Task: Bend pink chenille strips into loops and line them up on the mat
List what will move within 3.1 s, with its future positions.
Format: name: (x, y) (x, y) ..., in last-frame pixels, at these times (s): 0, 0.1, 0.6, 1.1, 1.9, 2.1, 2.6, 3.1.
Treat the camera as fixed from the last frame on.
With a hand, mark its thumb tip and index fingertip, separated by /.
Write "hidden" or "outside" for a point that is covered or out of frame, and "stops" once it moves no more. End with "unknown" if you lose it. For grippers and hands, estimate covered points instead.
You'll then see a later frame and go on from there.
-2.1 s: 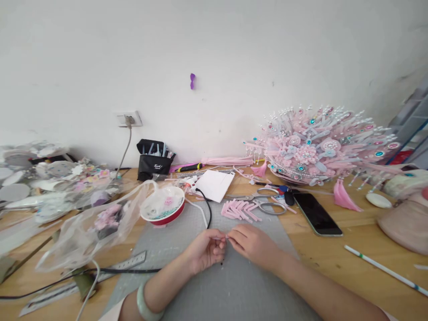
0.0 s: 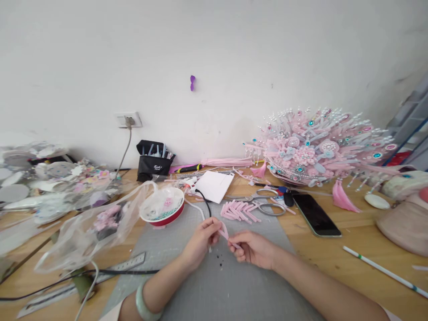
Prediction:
left hand: (223, 222)/(220, 231) (220, 222)/(220, 228) (221, 225)/(221, 230) (219, 223)/(225, 222) (218, 221)/(227, 222) (218, 222)/(227, 224) (218, 222)/(225, 228) (220, 224)/(224, 229)
right hand: (230, 240)/(231, 244) (229, 239)/(230, 245) (225, 246)/(228, 253) (225, 242)/(227, 250) (226, 244)/(228, 252) stops

